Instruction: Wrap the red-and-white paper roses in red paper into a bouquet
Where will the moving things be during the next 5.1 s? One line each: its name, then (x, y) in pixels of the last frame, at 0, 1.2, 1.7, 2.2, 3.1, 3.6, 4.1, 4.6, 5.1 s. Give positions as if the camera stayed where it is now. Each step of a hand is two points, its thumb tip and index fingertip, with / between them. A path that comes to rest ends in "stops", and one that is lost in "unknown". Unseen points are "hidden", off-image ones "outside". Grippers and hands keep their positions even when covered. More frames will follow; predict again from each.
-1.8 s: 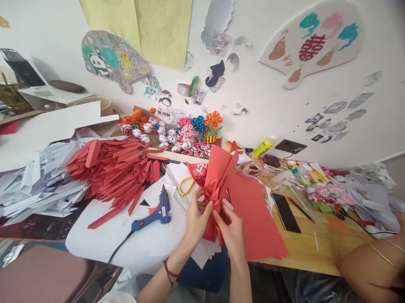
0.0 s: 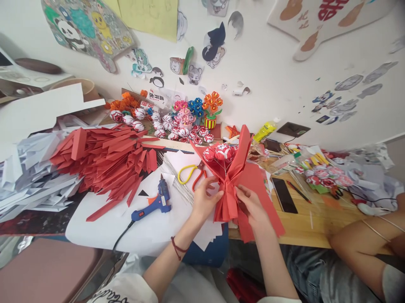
paper rose bouquet in red wrapping: (226, 170) (233, 151) (229, 149) (231, 148) (232, 136) stops
left hand: (223, 191)/(218, 179) (225, 184)/(219, 158) (224, 189)/(224, 165) (223, 177)/(223, 162) (213, 167)/(210, 149) (216, 166)/(216, 149) (213, 169)/(215, 151) (215, 170)/(216, 156) (219, 169)/(217, 154)
right hand: (234, 189)/(233, 186) (238, 186)/(229, 176) (228, 184)/(226, 174) (224, 178)/(221, 172) (218, 166)/(213, 169) (218, 169)/(212, 164) (217, 171)/(216, 165) (219, 169)/(215, 168) (219, 170)/(218, 169)

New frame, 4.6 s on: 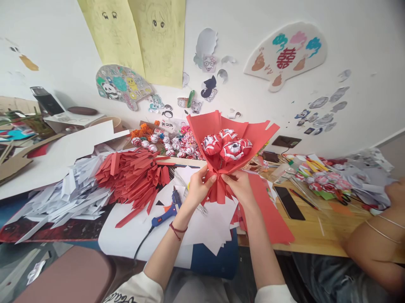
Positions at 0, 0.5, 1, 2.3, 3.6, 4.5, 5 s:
paper rose bouquet in red wrapping: (226, 151) (227, 151) (234, 155) (255, 158) (240, 156) (229, 148) (227, 151)
left hand: (218, 175)/(218, 165) (221, 173)/(219, 163) (221, 172)/(223, 164) (215, 184)/(216, 187) (212, 182)/(209, 183) (219, 164)/(219, 162) (224, 169)/(220, 166)
right hand: (221, 174)/(219, 174) (221, 175)/(221, 175) (223, 172)/(221, 169) (232, 165)/(232, 164) (227, 161)/(226, 161) (221, 167)/(220, 160) (222, 171)/(221, 159)

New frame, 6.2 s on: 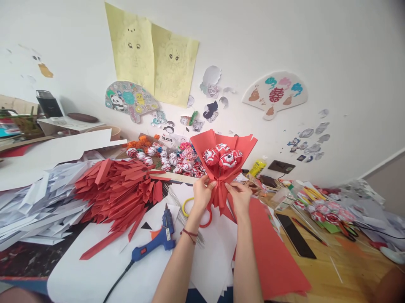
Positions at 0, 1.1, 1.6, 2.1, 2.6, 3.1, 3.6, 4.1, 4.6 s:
paper rose bouquet in red wrapping: (222, 163) (229, 167) (221, 166) (219, 165) (218, 163) (218, 163) (218, 163) (219, 165) (236, 170)
left hand: (215, 182)/(216, 178) (217, 185)/(220, 179) (218, 182)/(219, 180) (222, 186)/(223, 183) (226, 195)/(227, 186) (224, 192)/(227, 184) (226, 196)/(227, 187) (227, 195)/(230, 186) (231, 193)/(231, 189)
right hand: (226, 184)/(228, 184) (223, 186)/(221, 182) (225, 183)/(223, 190) (223, 185)/(224, 187) (225, 192)/(229, 190) (227, 198)/(233, 195) (229, 197)/(244, 195) (230, 198)/(237, 192) (231, 192)/(232, 191)

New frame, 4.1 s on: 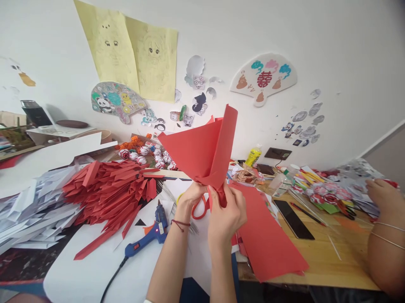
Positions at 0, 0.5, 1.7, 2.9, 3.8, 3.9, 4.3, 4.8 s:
paper rose bouquet in red wrapping: (206, 156) (224, 160) (225, 159) (227, 158) stops
left hand: (216, 185)/(219, 176) (220, 182)/(221, 179) (218, 176)/(219, 172) (221, 178)/(220, 171) (221, 178)/(219, 174) (221, 178)/(219, 175) (221, 178)/(221, 171) (218, 178)/(218, 174)
right hand: (216, 187)/(224, 180) (220, 182)/(223, 181) (219, 181)/(218, 176) (222, 178)/(220, 180) stops

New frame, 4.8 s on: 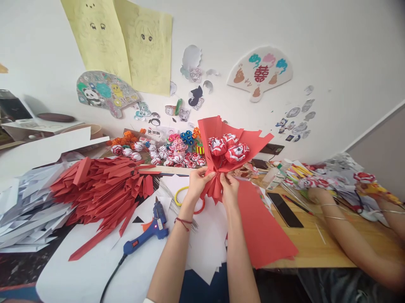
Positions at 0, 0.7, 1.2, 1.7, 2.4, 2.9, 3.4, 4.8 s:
paper rose bouquet in red wrapping: (227, 154) (232, 155) (232, 155) (234, 158) (238, 159) (238, 159) (236, 158) (235, 151)
left hand: (216, 173)/(216, 170) (217, 173)/(217, 170) (214, 173)/(217, 177) (214, 174)/(217, 178) (222, 178)/(218, 176) (221, 177)/(219, 179) (219, 175)/(218, 175) (228, 175)/(227, 183)
right hand: (221, 173)/(218, 173) (220, 174)/(219, 172) (219, 174)/(217, 173) (219, 176)/(218, 174) (217, 177)/(219, 175) (218, 177)/(219, 176) (219, 175)/(218, 174) (235, 183)/(225, 167)

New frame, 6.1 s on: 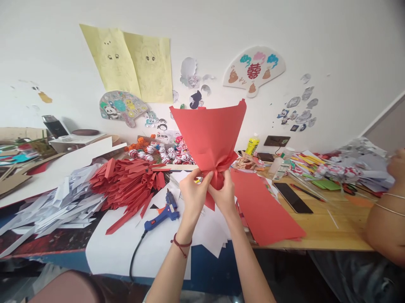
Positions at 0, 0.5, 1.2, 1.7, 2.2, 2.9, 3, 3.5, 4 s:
paper rose bouquet in red wrapping: (211, 147) (210, 145) (218, 139) (205, 142) (197, 142) stops
blue hot glue gun: (166, 212) (166, 212) (166, 212) (171, 204) (182, 191) (182, 188) stops
left hand: (211, 172)/(209, 170) (206, 172)/(207, 170) (167, 208)/(163, 201) (165, 211)/(167, 199) (174, 199)/(180, 191) (174, 196)/(180, 189) stops
right hand: (207, 179)/(214, 168) (211, 177)/(215, 169) (212, 172)/(219, 166) (204, 169)/(209, 162) (199, 172)/(203, 166) stops

